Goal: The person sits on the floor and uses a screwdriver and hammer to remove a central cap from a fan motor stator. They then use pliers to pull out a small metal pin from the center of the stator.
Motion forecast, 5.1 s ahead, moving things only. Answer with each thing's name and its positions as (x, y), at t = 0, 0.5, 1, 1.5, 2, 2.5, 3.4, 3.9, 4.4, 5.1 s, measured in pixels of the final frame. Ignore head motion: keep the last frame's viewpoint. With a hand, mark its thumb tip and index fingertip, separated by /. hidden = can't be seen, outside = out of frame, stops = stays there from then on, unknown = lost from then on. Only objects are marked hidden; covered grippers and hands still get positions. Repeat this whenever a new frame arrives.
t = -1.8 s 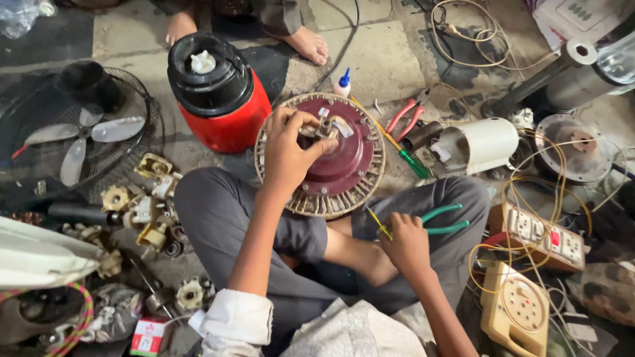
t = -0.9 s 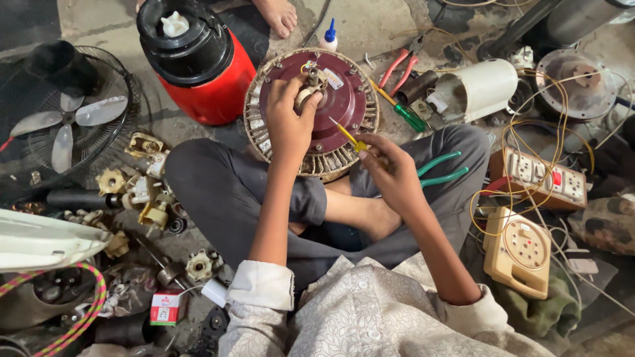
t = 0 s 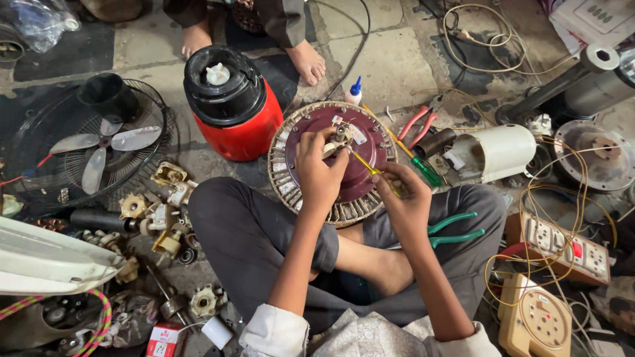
small yellow screwdriver: (372, 171) (369, 169) (369, 171) (371, 170) (368, 144) (376, 141) (377, 142) (387, 142) (371, 140) (387, 149)
white capacitor with wire connector: (331, 148) (334, 147) (333, 148) (332, 150) (338, 151) (345, 155) (347, 157) (346, 157) (346, 158) (346, 164)
left hand: (345, 151)/(334, 131) (346, 151)/(336, 130) (344, 151)/(334, 133) (340, 155)/(332, 144) (338, 157)/(333, 145) (346, 162)/(342, 148) (350, 163)/(344, 148) (349, 164)/(345, 150) (349, 165)/(343, 151) (344, 167)/(347, 154)
right hand: (375, 179)/(381, 167) (373, 179)/(379, 168) (380, 175)/(379, 181) (372, 180)/(380, 175) (356, 150)/(359, 150) (358, 155)/(363, 148) (368, 150)/(374, 147) (366, 157)/(375, 144) (364, 152)/(362, 155) (363, 165)/(374, 158)

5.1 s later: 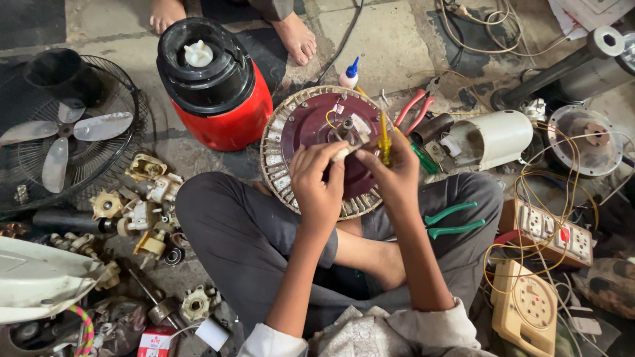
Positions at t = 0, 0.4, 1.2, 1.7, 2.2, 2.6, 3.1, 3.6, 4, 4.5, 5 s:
small yellow screwdriver: (384, 137) (423, 157) (405, 165) (369, 187) hidden hidden hidden hidden hidden hidden (391, 193)
white capacitor with wire connector: (342, 153) (388, 184) hidden hidden hidden hidden hidden hidden hidden hidden hidden
long yellow screwdriver with green handle: (423, 156) (423, 156) (423, 156) (423, 156) (398, 125) (489, 141) (558, 194) (553, 187) (551, 170) (526, 149) (441, 142)
left hand: (341, 157)/(345, 144) (388, 188)/(394, 173) (334, 143)/(322, 124) (319, 144)/(305, 133) (306, 231)/(306, 216) (315, 194)/(320, 188) (441, 202)/(442, 175) (398, 171)/(404, 165) (393, 170)/(399, 165) (386, 170)/(397, 179) (297, 94)/(287, 100)
right hand: (359, 153)/(371, 146) (404, 179)/(425, 157) (403, 174)/(411, 161) (376, 196)/(384, 179) (411, 168)/(415, 161) (607, 127)/(607, 131) outside outside outside outside outside

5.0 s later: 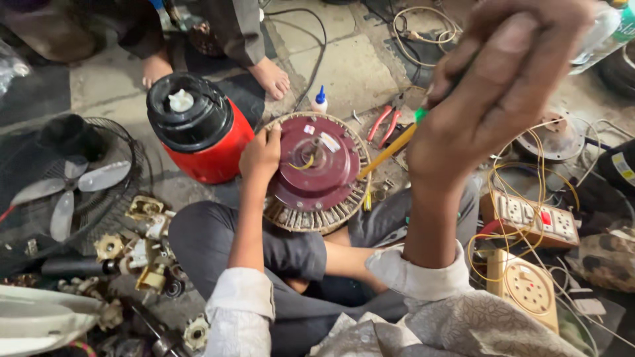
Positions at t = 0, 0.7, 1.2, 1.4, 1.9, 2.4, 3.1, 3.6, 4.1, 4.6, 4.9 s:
long yellow screwdriver with green handle: (399, 143) (398, 139) (422, 142) (418, 133) (403, 95) (405, 98) (144, 219) (156, 273) outside outside outside
left hand: (277, 125)/(270, 132) (276, 133)/(274, 149) (269, 130)/(263, 129) (297, 134)/(298, 123) (386, 139)/(373, 126) (392, 137)/(396, 124) (204, 167)/(223, 188) (196, 212)/(212, 226) outside outside outside
right hand: (526, 20)/(492, 18) (541, 76)/(479, 89) (609, 101)/(552, 66) (602, 53)/(545, 23) (487, 19)/outside (504, 18)/outside (341, 176)/(350, 171) (343, 193)/(345, 186) (308, 252)/(303, 242) (282, 239)/(273, 228) (223, 199)/(218, 181)

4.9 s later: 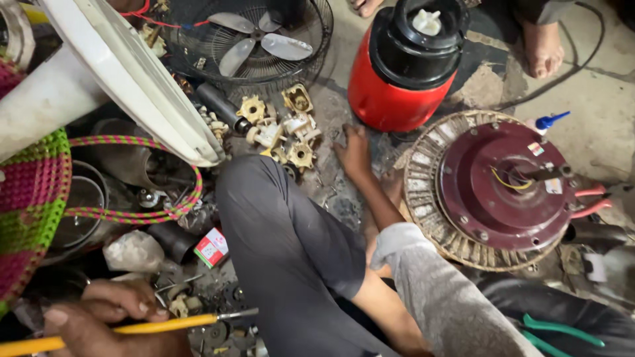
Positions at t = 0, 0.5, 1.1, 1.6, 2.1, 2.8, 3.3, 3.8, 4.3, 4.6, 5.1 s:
long yellow screwdriver with green handle: (89, 338) (99, 322) (174, 250) (272, 238) (298, 258) (331, 320) stops
left hand: (54, 320)/(113, 318) (89, 304)/(137, 307) (207, 264)/(206, 289) (280, 264)/(267, 284) (293, 289)/(270, 297) (288, 295)/(271, 283) (345, 158)/(347, 153) (347, 153)/(349, 145) (341, 146)/(340, 140) (343, 148)/(345, 137) (337, 166)/(342, 157)
right hand: (335, 144)/(344, 126) (337, 144)/(334, 133) (336, 139)/(336, 134) (345, 139)/(348, 135) (352, 135)/(353, 138) (338, 134)/(339, 130) (359, 157)/(356, 155) (362, 154)/(357, 150) (360, 161)/(361, 152) (361, 157)/(365, 150) (360, 176)/(360, 164)

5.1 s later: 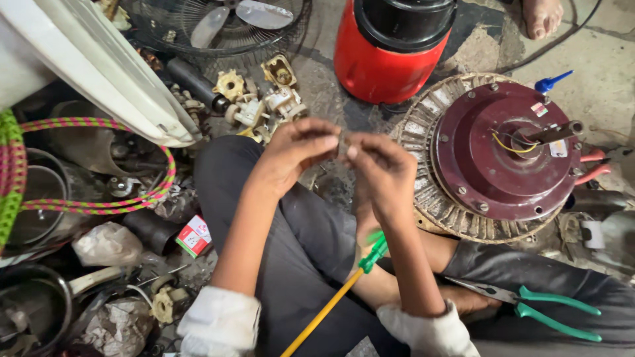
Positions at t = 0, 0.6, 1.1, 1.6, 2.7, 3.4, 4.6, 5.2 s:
long yellow screwdriver with green handle: (330, 304) (330, 304) (330, 304) (330, 304) (330, 304) (461, 354) hidden hidden
small metal screw: (341, 145) (352, 289) (326, 293) (333, 307) hidden hidden hidden hidden
left hand: (327, 143)/(332, 133) (339, 289)/(338, 274) (315, 289)/(312, 279) (314, 307)/(314, 292) (323, 145)/(322, 135) outside/(373, 332) outside (394, 186)/(388, 167)
right hand: (351, 152)/(350, 139) (362, 289)/(354, 282) (337, 298)/(338, 289) (348, 311)/(342, 303) (497, 231)/(508, 225) (580, 318)/(588, 300) (386, 169)/(387, 147) (364, 201)/(365, 182)

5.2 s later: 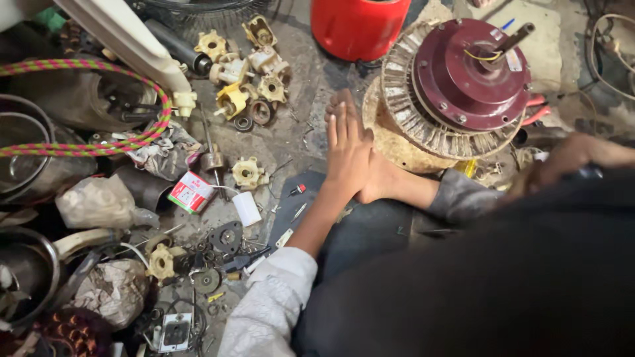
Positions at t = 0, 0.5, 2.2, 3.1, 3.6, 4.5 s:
small metal screw: hidden hidden hidden (415, 88) (405, 92) (452, 28)
left hand: (372, 148)/(365, 132) (406, 199)/(385, 198) (327, 144)/(331, 142) (394, 64)/(416, 87) (399, 100)/(404, 88) (415, 116)/(399, 114)
right hand: (347, 164)/(345, 147) (552, 198)/(540, 167) outside outside outside outside

